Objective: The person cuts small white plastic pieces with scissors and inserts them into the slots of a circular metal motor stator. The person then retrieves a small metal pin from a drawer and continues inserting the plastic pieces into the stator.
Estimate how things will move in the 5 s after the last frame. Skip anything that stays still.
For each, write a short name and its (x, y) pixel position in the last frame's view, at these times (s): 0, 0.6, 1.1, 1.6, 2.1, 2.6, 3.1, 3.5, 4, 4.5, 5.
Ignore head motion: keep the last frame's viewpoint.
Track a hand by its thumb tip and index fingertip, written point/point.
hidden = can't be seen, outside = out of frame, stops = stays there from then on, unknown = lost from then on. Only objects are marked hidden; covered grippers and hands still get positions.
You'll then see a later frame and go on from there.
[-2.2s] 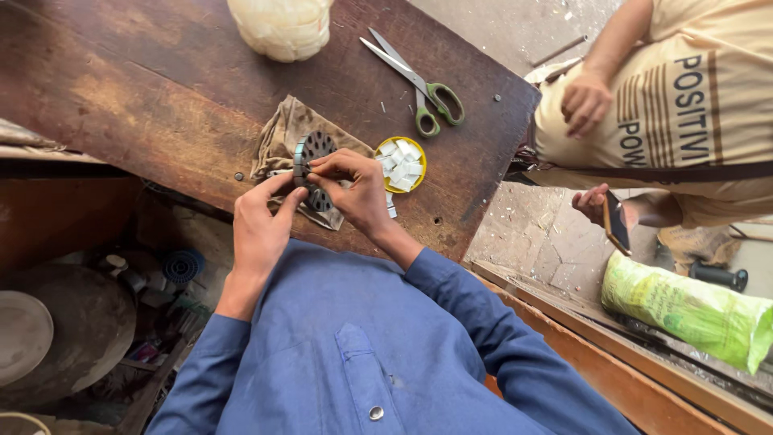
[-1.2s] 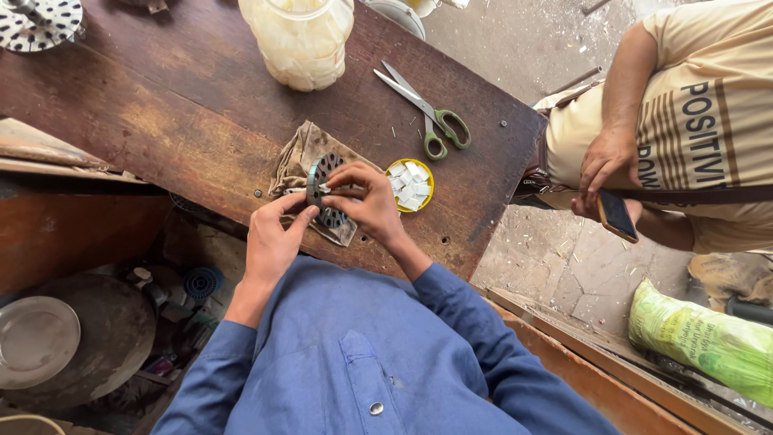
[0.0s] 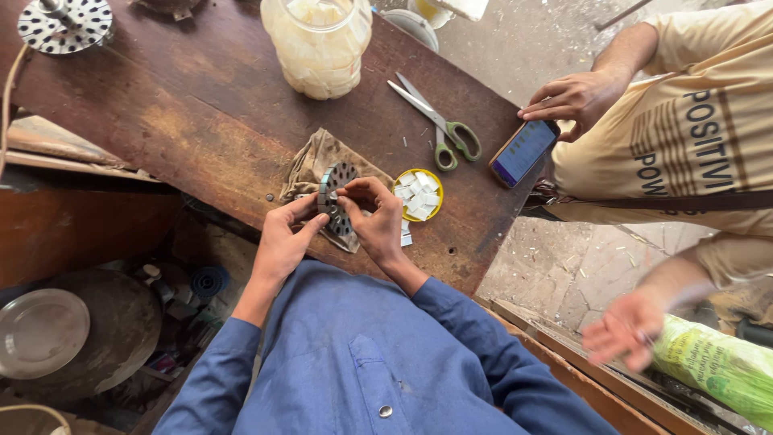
round slotted metal stator with shaft: (337, 198) (338, 198) (340, 198) (338, 195) (341, 196) (347, 194) (359, 204) (360, 207) (362, 201) stops
left hand: (325, 218)/(326, 194) (325, 215)/(322, 186) (327, 216)/(323, 193) (327, 213)/(323, 190) (331, 215)/(328, 194) (341, 219)/(337, 199) (332, 212)/(342, 207) (334, 209)/(341, 205) (339, 204)/(344, 200) stops
right hand: (341, 199)/(344, 190) (341, 206)/(341, 186) (338, 210)/(344, 186) (339, 188)/(359, 152) (337, 193)/(357, 157) (344, 199)/(363, 171) (363, 207)/(367, 181) (365, 212)/(370, 184) (368, 203)/(377, 182) stops

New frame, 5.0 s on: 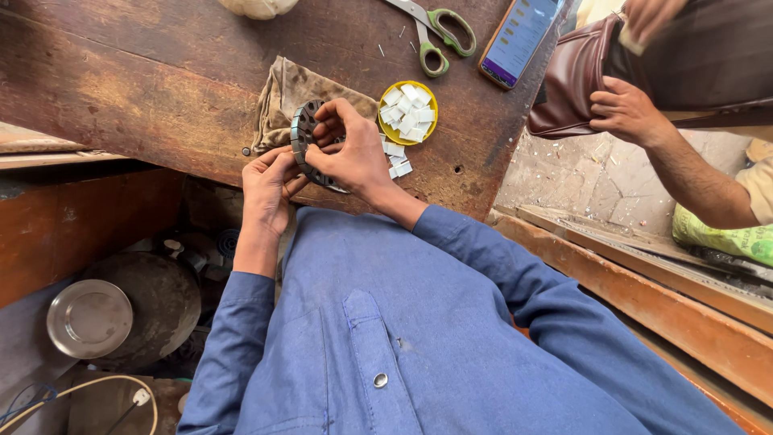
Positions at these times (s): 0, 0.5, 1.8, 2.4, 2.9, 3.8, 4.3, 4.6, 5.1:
round slotted metal stator with shaft: (315, 143) (313, 141) (317, 145) (315, 142) (312, 142) (345, 119) stops
small white plastic piece: hidden hidden hidden hidden hidden hidden (413, 136) (422, 133) (377, 209)
left hand: (292, 151)/(300, 145) (295, 151)/(299, 144) (289, 151)/(301, 150) (291, 156)/(296, 146) (305, 145)/(295, 157) (250, 184)/(279, 164) (256, 271)/(275, 207) (210, 263)/(250, 208) (328, 198)/(345, 193)
right hand: (310, 145)/(318, 119) (308, 147)/(315, 119) (312, 142)/(315, 131) (323, 135)/(317, 118) (416, 150)/(417, 136) (410, 155)/(404, 143) (418, 143)/(420, 134) (429, 136)/(430, 131) (395, 208)/(385, 203)

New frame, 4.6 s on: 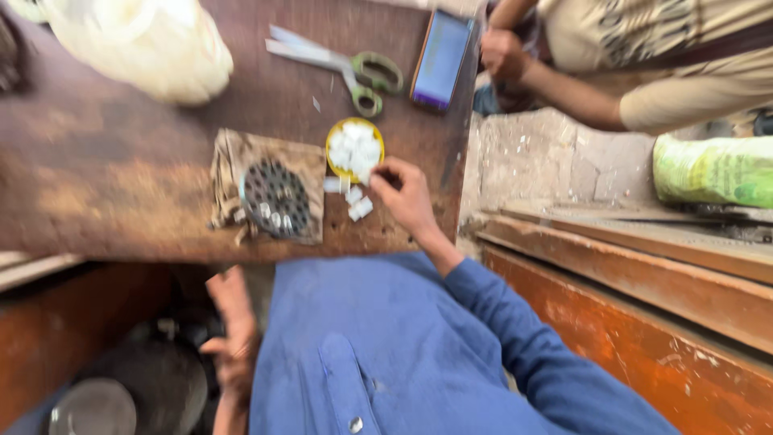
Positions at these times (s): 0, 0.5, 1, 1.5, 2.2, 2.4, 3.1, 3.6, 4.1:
small white plastic piece: (366, 176) (329, 250) (310, 239) (307, 245) (310, 215) (302, 215) (315, 186) (401, 209) (413, 196)
left hand: (191, 340)/(224, 280) (293, 253)/(310, 245) (307, 240)/(311, 229) (304, 248)/(304, 245) (311, 226)/(307, 219) (301, 219)/(302, 217) (248, 265)/(255, 264) (312, 246)/(326, 243) (370, 249)/(383, 243)
right hand: (373, 178)/(373, 173) (346, 245)/(334, 242) (336, 244)/(309, 238) (324, 256)/(314, 247) (321, 222)/(320, 218) (313, 220)/(312, 217) (323, 187)/(319, 182) (408, 208)/(406, 205) (416, 190)/(418, 194)

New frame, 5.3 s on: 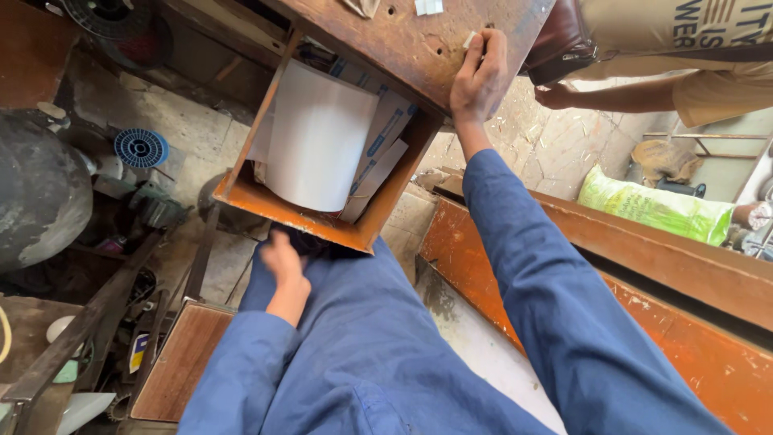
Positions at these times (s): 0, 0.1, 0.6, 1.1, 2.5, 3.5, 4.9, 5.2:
small white plastic piece: (469, 40) (471, 44) (465, 45) (465, 43) (450, 48) hidden outside outside
large curved white plastic sheet: (316, 135) (316, 135) (389, 140) (338, 140) (386, 155) (426, 150) hidden hidden
left hand: (278, 230)/(283, 229) (265, 215)/(259, 208) (401, 147)/(382, 142) (287, 166)/(251, 164) (285, 160)/(275, 176) outside (246, 36)/outside (295, 10)/outside
right hand: (482, 37)/(478, 45) (480, 39)/(477, 43) (472, 45)/(471, 52) (473, 38)/(471, 48) (455, 42)/(459, 49) (516, 45)/(517, 45) outside outside

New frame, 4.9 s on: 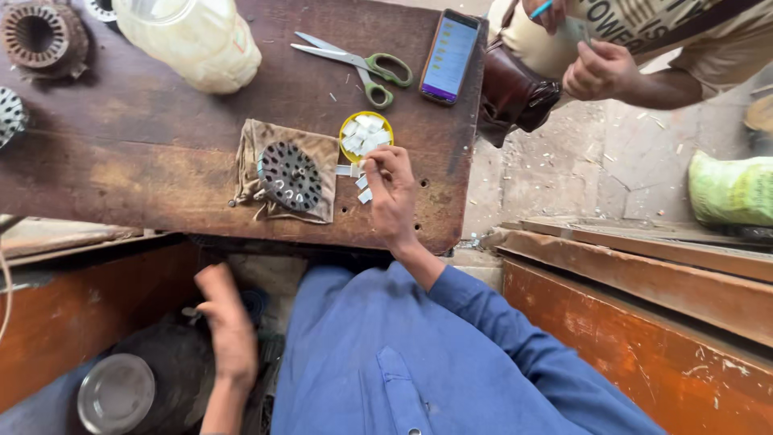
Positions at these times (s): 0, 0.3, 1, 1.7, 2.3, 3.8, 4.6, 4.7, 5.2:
round slotted metal stator with shaft: (290, 176) (290, 176) (290, 176) (306, 190) (310, 174) (302, 175) (300, 180) stops
small white plastic piece: (360, 166) (311, 192) (306, 196) (326, 191) (308, 172) (302, 173) hidden hidden hidden
left hand: (196, 325)/(213, 276) (227, 286)/(221, 262) (300, 198)/(303, 193) (314, 228)/(299, 143) (299, 216)/(313, 133) (296, 219)/(306, 135) (295, 224)/(308, 139) stops
right hand: (364, 168)/(362, 165) (322, 194)/(313, 186) (311, 209)/(303, 200) (332, 196)/(333, 189) (311, 174)/(314, 168) (306, 179)/(307, 169) (304, 182)/(304, 161) stops

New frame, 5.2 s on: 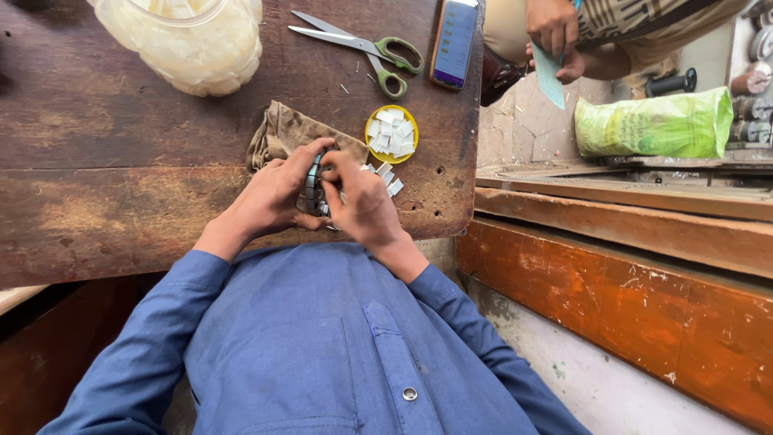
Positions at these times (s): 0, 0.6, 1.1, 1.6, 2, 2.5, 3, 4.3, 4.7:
round slotted metal stator with shaft: (318, 184) (323, 184) (320, 181) (323, 177) (331, 174) (330, 179) stops
left hand: (318, 231)/(329, 139) (320, 231)/(332, 138) (319, 232)/(329, 138) (319, 230)/(329, 138) (335, 220)/(349, 127) (324, 230)/(335, 137) stops
right hand: (324, 183)/(327, 163) (329, 188)/(340, 155) (331, 181)/(341, 172) (334, 179)/(346, 161) (336, 172)/(351, 166) (330, 175)/(347, 171) (333, 178)/(346, 171) (330, 174)/(344, 164) (335, 181)/(348, 170)

